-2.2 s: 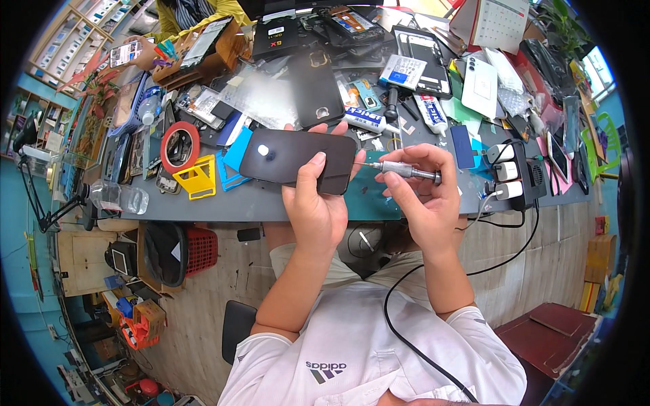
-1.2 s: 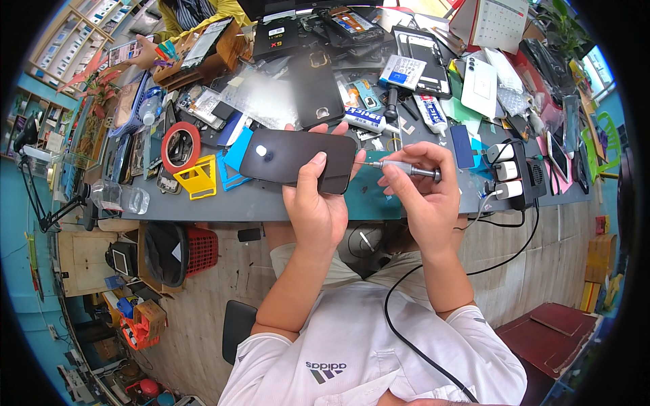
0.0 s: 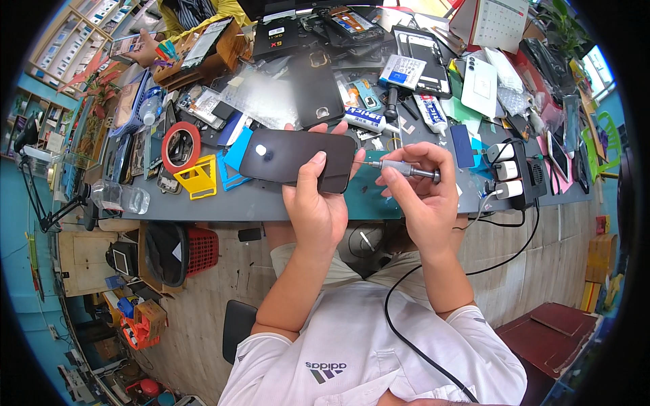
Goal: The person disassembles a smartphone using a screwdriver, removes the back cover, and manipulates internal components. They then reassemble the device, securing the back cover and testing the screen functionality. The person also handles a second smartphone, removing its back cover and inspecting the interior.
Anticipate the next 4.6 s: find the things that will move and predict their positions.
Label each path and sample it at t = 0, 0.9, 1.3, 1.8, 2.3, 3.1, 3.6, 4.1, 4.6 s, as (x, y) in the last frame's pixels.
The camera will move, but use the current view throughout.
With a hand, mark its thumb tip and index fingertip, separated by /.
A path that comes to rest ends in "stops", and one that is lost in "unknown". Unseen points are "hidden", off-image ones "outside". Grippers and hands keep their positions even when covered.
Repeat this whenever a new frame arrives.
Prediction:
silver precision screwdriver: (402, 167) (402, 167) (402, 167) (413, 167) (406, 158) (424, 138) (414, 132) (416, 139) (402, 141)
left hand: (320, 156)/(296, 124) (320, 156)/(295, 125) (320, 156)/(296, 125) (316, 155)/(299, 125) (299, 155)/(305, 125) (312, 154)/(300, 124) (314, 155)/(299, 127) (301, 153)/(306, 127) (284, 151)/(305, 124)
right hand: (384, 174)/(408, 148) (384, 174)/(408, 147) (384, 173)/(408, 146) (405, 171)/(421, 149) (386, 197)/(363, 163) (394, 171)/(394, 162) (391, 172)/(392, 165) (370, 184)/(375, 174) (355, 186)/(354, 173)

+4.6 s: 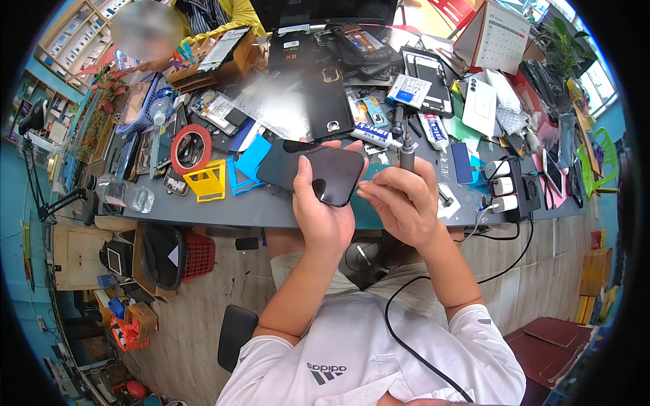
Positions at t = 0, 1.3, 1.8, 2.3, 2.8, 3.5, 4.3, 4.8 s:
silver precision screwdriver: (407, 156) (409, 156) (408, 152) (411, 144) (436, 187) (406, 199) stops
left hand: (298, 159)/(317, 135) (299, 159)/(320, 136) (300, 158)/(323, 136) (308, 155)/(318, 133) (334, 163)/(312, 133) stops
right hand: (362, 196)/(363, 184) (362, 193)/(362, 185) (363, 193)/(364, 183) (372, 178)/(385, 151) (437, 197)/(442, 188) (404, 205)/(413, 198) (403, 199)/(412, 187) (397, 200)/(410, 179)

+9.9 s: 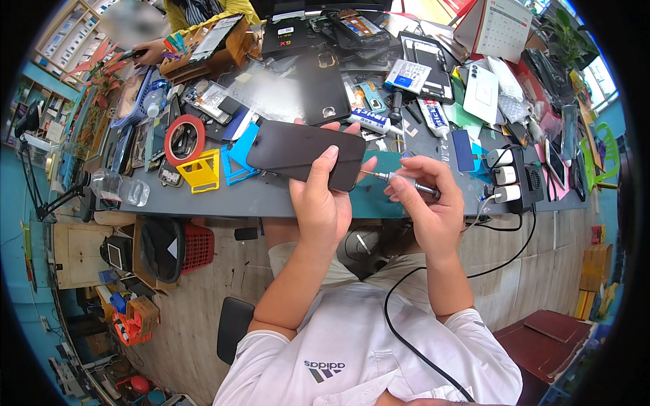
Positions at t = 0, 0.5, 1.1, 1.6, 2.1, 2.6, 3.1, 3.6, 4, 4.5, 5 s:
black smartphone: (306, 155) (306, 155) (306, 155) (306, 155) (313, 158) (326, 159) (332, 153) (332, 153) (340, 152) (339, 155) (352, 158)
silver precision screwdriver: (403, 182) (403, 182) (404, 181) (404, 182) (424, 166) (449, 160) stops
left hand: (331, 150)/(303, 119) (332, 150)/(303, 119) (332, 150)/(304, 120) (331, 149)/(305, 119) (308, 147)/(321, 122) (307, 142)/(338, 119) (308, 139)/(345, 116) (348, 178)/(350, 126) (283, 140)/(365, 124) (289, 135)/(367, 127) (334, 141)/(360, 140)
right hand: (391, 187)/(403, 164) (391, 186)/(403, 162) (391, 187)/(405, 160) (393, 183)/(402, 163) (432, 161)/(433, 147) (362, 206)/(388, 140) (384, 191)/(409, 148) (399, 180)/(403, 180) (397, 177)/(405, 175) (399, 178)/(403, 174) (397, 175)/(401, 161)

